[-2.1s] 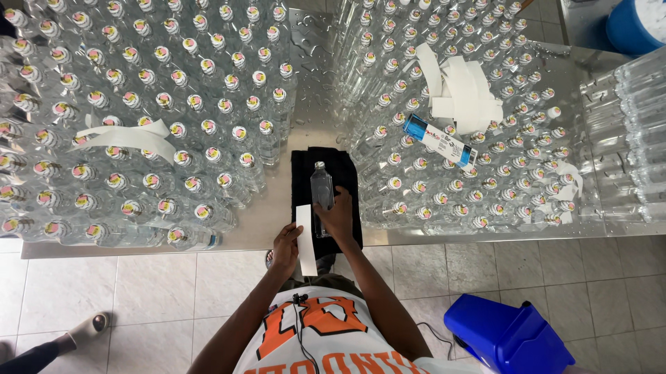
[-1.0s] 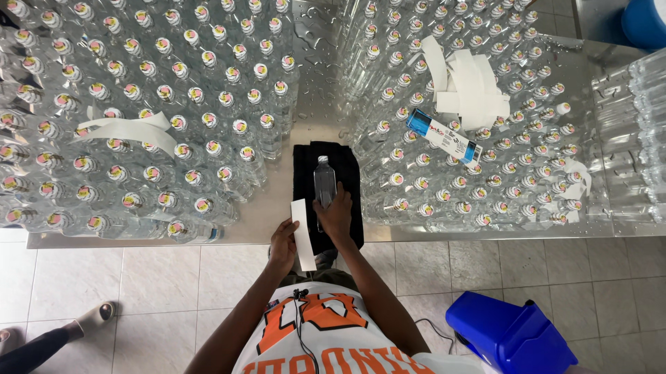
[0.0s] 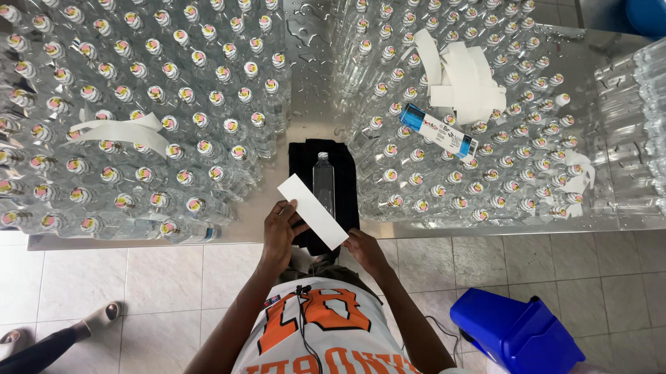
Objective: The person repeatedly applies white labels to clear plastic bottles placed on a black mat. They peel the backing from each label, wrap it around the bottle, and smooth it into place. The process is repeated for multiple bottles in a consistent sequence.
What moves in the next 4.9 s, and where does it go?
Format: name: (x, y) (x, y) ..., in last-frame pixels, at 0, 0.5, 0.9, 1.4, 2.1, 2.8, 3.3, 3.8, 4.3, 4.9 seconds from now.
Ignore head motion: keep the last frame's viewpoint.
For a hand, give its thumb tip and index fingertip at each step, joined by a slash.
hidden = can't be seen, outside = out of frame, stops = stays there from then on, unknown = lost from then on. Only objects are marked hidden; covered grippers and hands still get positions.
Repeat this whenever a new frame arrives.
blue and white label: (313, 212) (322, 217) (331, 235) (334, 217) (349, 223) (360, 193) (369, 206) (359, 211) (360, 213) (348, 239)
left hand: (295, 200)/(294, 206) (306, 206)/(310, 215) (320, 219)/(320, 222) (329, 218)/(330, 206) (356, 229)/(363, 211) (313, 204)/(307, 188) (338, 215)/(336, 195) (343, 208)/(347, 204) (339, 207)/(343, 205) (343, 211)/(338, 199)
right hand: (340, 243)/(347, 244) (367, 222)/(353, 196) (351, 200)/(351, 188) (351, 212)/(351, 209) (360, 220)/(358, 220) (412, 209)/(415, 203) (345, 218)/(357, 193) (352, 219)/(354, 197) (352, 221)/(361, 188) (366, 214)/(362, 212)

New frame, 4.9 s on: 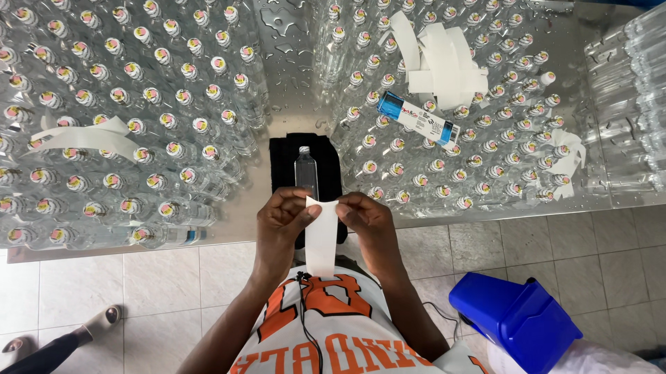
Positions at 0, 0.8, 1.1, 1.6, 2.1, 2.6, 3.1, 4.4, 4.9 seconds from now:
blue and white label: (322, 236) (331, 235) (360, 195) (344, 208) (332, 205) (319, 210) (340, 214) (322, 215) (316, 205)
left hand: (315, 208)/(310, 195) (318, 204)/(320, 183) (321, 227)/(313, 197) (326, 219)/(321, 204) (308, 213)/(304, 204) (312, 211)/(309, 203) (316, 215)/(312, 198) (315, 214)/(310, 205) (265, 203)/(256, 196)
right hand: (338, 209)/(335, 207) (365, 200)/(362, 198) (414, 189)/(417, 185) (321, 221)/(335, 199) (319, 217)/(323, 196) (320, 221)/(318, 201) (317, 220)/(327, 190) (328, 225)/(332, 206) (351, 215)/(357, 193)

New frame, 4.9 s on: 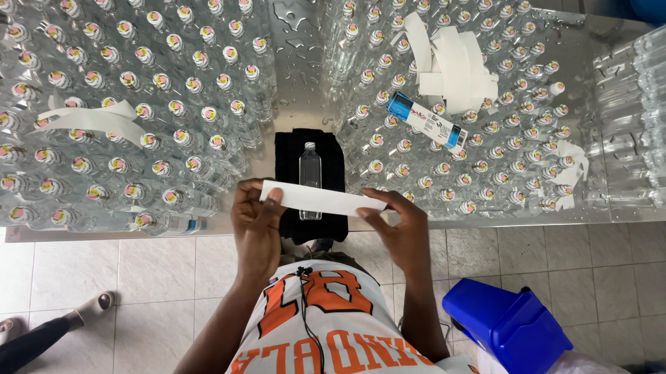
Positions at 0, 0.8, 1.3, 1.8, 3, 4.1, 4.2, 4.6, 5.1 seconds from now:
blue and white label: (323, 199) (329, 224) (339, 213) (334, 222) (314, 190) (301, 201) (309, 200) (332, 207) (436, 166)
white label backing strip: hidden hidden hidden hidden (307, 188) (299, 201) (307, 198) (329, 207) (401, 165)
left hand: (271, 195)/(263, 188) (317, 206)/(314, 185) (312, 207)/(316, 201) (314, 212)/(318, 206) (287, 200)/(293, 197) (261, 204)/(270, 189) (289, 222)/(291, 199) (337, 209)/(336, 189) (388, 123)/(391, 134)
right hand: (357, 212)/(364, 190) (338, 205)/(344, 181) (329, 207)/(338, 189) (321, 218)/(318, 200) (330, 195)/(326, 194) (329, 196)/(324, 192) (335, 197)/(330, 192) (342, 201)/(339, 196) (443, 190)/(441, 188)

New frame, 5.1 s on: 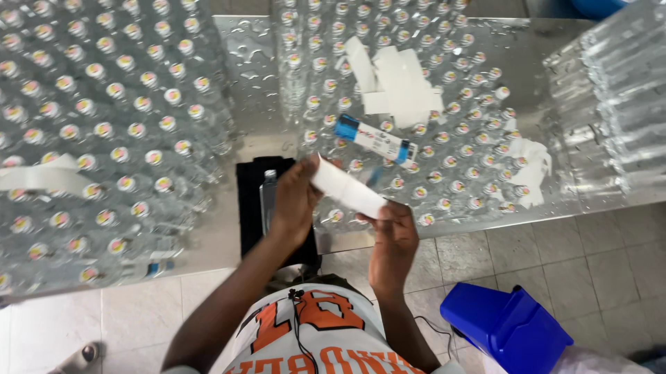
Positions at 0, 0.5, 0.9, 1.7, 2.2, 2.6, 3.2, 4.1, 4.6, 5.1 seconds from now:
clear plastic bottle: (268, 202) (268, 202) (268, 202) (268, 202) (268, 202) (268, 202) (268, 202) (268, 202) (266, 206) (251, 205)
blue and white label: (373, 189) (504, 223) (429, 175) (258, 213) (270, 235) (274, 230) (275, 229) (275, 230) (275, 230) (260, 227)
white label backing strip: (348, 188) (384, 73) (388, 83) (388, 83) hidden hidden hidden hidden hidden hidden
left hand: (318, 152)/(324, 162) (374, 35)/(381, 32) (395, 160)/(408, 144) (254, 211)/(249, 172) (258, 250)/(260, 246) (256, 229)/(258, 236) (257, 229)/(257, 234) (258, 232)/(258, 234) (263, 232)/(264, 236) (255, 231)/(256, 236)
right hand: (382, 212)/(381, 210) (531, 245)/(530, 236) (463, 185)/(459, 176) (273, 206)/(279, 205) (287, 238)/(290, 232) (296, 231)/(297, 238) (296, 229)/(297, 233) (294, 229)/(295, 236) (289, 233)/(289, 240) (273, 234)/(274, 215)

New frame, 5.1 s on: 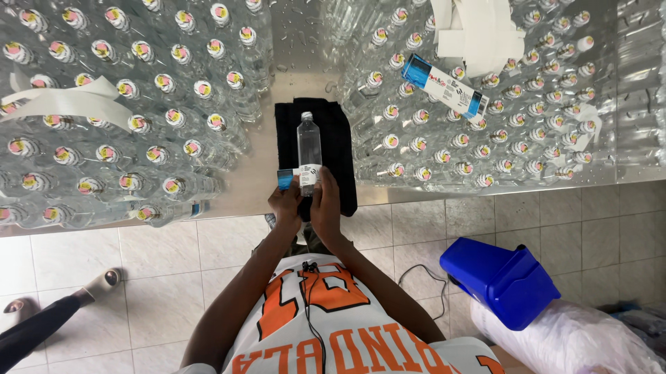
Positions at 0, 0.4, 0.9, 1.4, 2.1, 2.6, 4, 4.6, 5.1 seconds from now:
clear plastic bottle: (309, 154) (310, 152) (308, 148) (297, 147) (292, 177) (294, 184) hidden hidden hidden
blue and white label: (304, 176) (303, 174) (295, 170) (286, 171) (279, 201) (282, 203) hidden hidden hidden
clear plastic bottle: hidden hidden hidden hidden hidden hidden hidden (344, 16) (334, 27)
left hand: (297, 179)/(298, 185) (297, 177)/(296, 185) (281, 184)/(249, 167) (299, 196)/(268, 175) (289, 206)/(264, 183) (296, 216)/(271, 190) (263, 204)/(262, 194) (337, 25)/outside (348, 21)/outside
right hand: (320, 184)/(322, 165) (300, 171)/(326, 162) (297, 173)/(304, 156) (281, 188)/(284, 156) (279, 209)/(276, 180) (284, 210)/(288, 183) (282, 180)/(290, 152) (435, 140)/(437, 126) (436, 110)/(438, 93)

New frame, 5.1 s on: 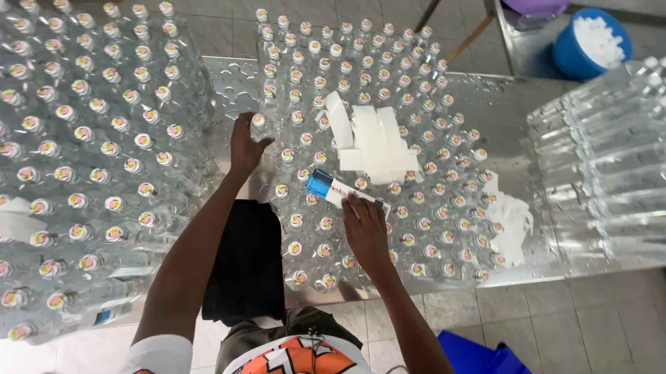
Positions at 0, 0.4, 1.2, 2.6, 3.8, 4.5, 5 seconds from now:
clear plastic bottle: (259, 143) (220, 188) (252, 256) (234, 260) (245, 266) (231, 259) (231, 259)
blue and white label: (347, 194) (343, 195) (250, 290) (216, 311) (202, 322) (206, 318) (196, 314)
left hand: (272, 138)/(255, 114) (233, 188)/(200, 172) (251, 250)/(234, 227) (217, 305)/(212, 313) (207, 312)/(200, 318) (207, 312)/(205, 316) (195, 303)/(185, 318)
right hand: (344, 215)/(342, 201) (346, 213)/(342, 204) (257, 290)/(262, 276) (227, 250)/(253, 232) (245, 267)/(263, 254) (250, 298)/(250, 279) (266, 311)/(256, 297)

